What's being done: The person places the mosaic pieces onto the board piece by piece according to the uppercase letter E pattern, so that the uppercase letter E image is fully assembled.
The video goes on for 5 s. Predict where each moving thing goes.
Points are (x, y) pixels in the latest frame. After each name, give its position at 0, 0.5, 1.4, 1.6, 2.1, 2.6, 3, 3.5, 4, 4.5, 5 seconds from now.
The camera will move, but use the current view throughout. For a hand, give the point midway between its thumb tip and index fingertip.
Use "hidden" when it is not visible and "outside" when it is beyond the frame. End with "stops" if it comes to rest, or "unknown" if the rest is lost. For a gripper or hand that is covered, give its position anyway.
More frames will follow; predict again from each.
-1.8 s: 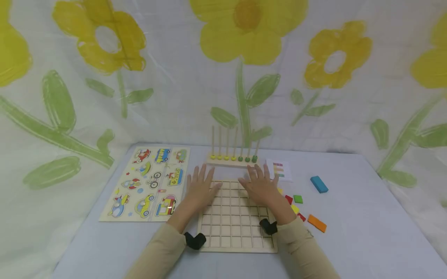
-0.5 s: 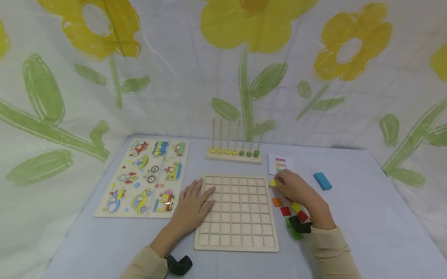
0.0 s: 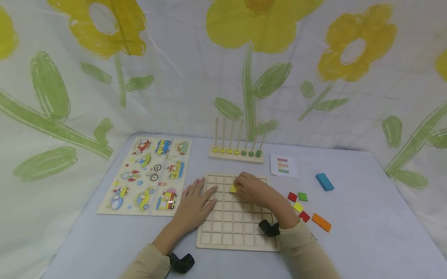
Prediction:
red square tile: (292, 197) (292, 197) (292, 197) (292, 197) (292, 197) (292, 194) (279, 191) (246, 186) (237, 187) stops
right hand: (233, 190) (227, 189) (259, 193) (278, 195) (291, 200) (288, 198) (276, 196) (245, 191) (234, 190) (234, 190) (242, 187)

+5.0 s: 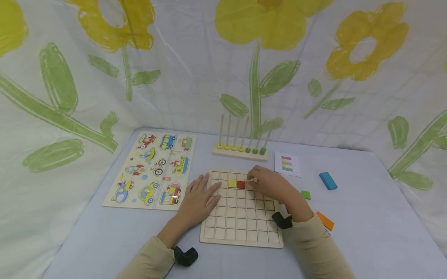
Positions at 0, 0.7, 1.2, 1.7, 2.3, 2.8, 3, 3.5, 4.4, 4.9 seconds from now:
green square tile: (306, 195) (306, 194) (305, 192) (292, 187) (259, 184) (250, 184) stops
orange square tile: (330, 225) (330, 225) (330, 225) (330, 225) (330, 225) (330, 225) (330, 225) (330, 225) (328, 223) (321, 217)
right hand: (246, 184) (300, 194) (300, 195) (287, 190) (255, 187) (247, 185) (246, 186) (247, 188) (316, 220) (313, 220)

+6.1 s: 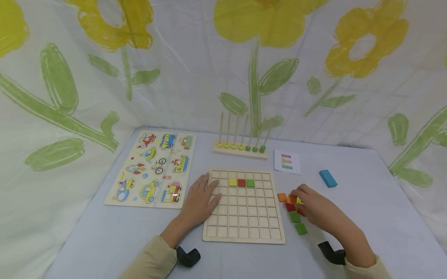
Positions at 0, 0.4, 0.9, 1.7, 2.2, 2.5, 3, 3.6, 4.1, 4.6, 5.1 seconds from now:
orange square tile: (293, 199) (257, 192) (236, 192) (233, 190) stops
orange square tile: hidden hidden (312, 211) (312, 211) (312, 211) (312, 211) (312, 211) (312, 206) (290, 194) (252, 192) (237, 197)
right hand: (291, 204) (255, 195) (237, 192) (231, 192) (255, 184) (281, 196) (307, 213) (309, 210) (288, 199) (252, 196) (236, 201)

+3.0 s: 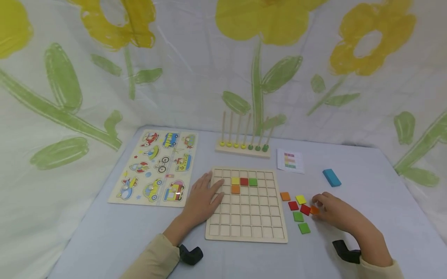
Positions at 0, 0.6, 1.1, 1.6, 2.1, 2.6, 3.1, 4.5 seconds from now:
orange square tile: (315, 210) (316, 205) (293, 193) (255, 191) (240, 196) (236, 198) stops
right hand: (310, 212) (312, 209) (291, 198) (254, 195) (239, 200) (235, 202) (235, 201) (300, 210)

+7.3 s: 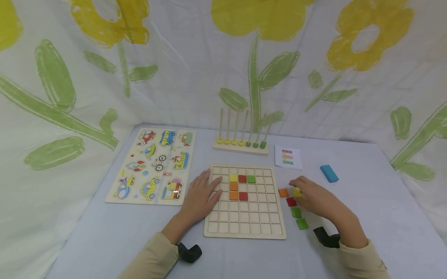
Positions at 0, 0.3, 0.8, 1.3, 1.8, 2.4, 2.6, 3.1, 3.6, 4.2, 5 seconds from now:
yellow square tile: (298, 193) (297, 193) (296, 192) (278, 191) (257, 195) (252, 197) stops
orange square tile: (284, 193) (284, 193) (284, 193) hidden hidden hidden hidden hidden (283, 191) (281, 188) (240, 206)
right hand: (288, 193) (295, 196) (293, 194) (277, 195) (254, 199) (251, 199) (250, 199) (269, 193) (280, 195) (279, 193) (238, 209)

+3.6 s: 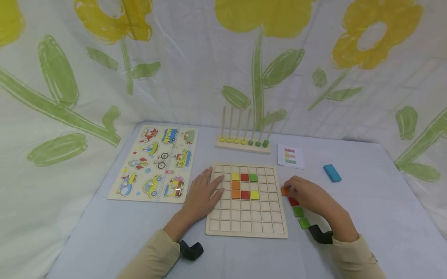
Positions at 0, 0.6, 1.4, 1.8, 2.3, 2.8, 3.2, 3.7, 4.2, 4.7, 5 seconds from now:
orange square tile: (285, 191) (283, 187) (241, 204) (237, 204) stops
green square tile: (305, 223) (305, 223) (305, 223) (305, 223) (305, 223) (305, 223) (305, 223) (305, 219) (306, 219) (278, 217) (252, 216)
right hand: (282, 194) (281, 192) (240, 208) (235, 207) (233, 207) (256, 201) (295, 211) (299, 222) (302, 223) (275, 221) (249, 220)

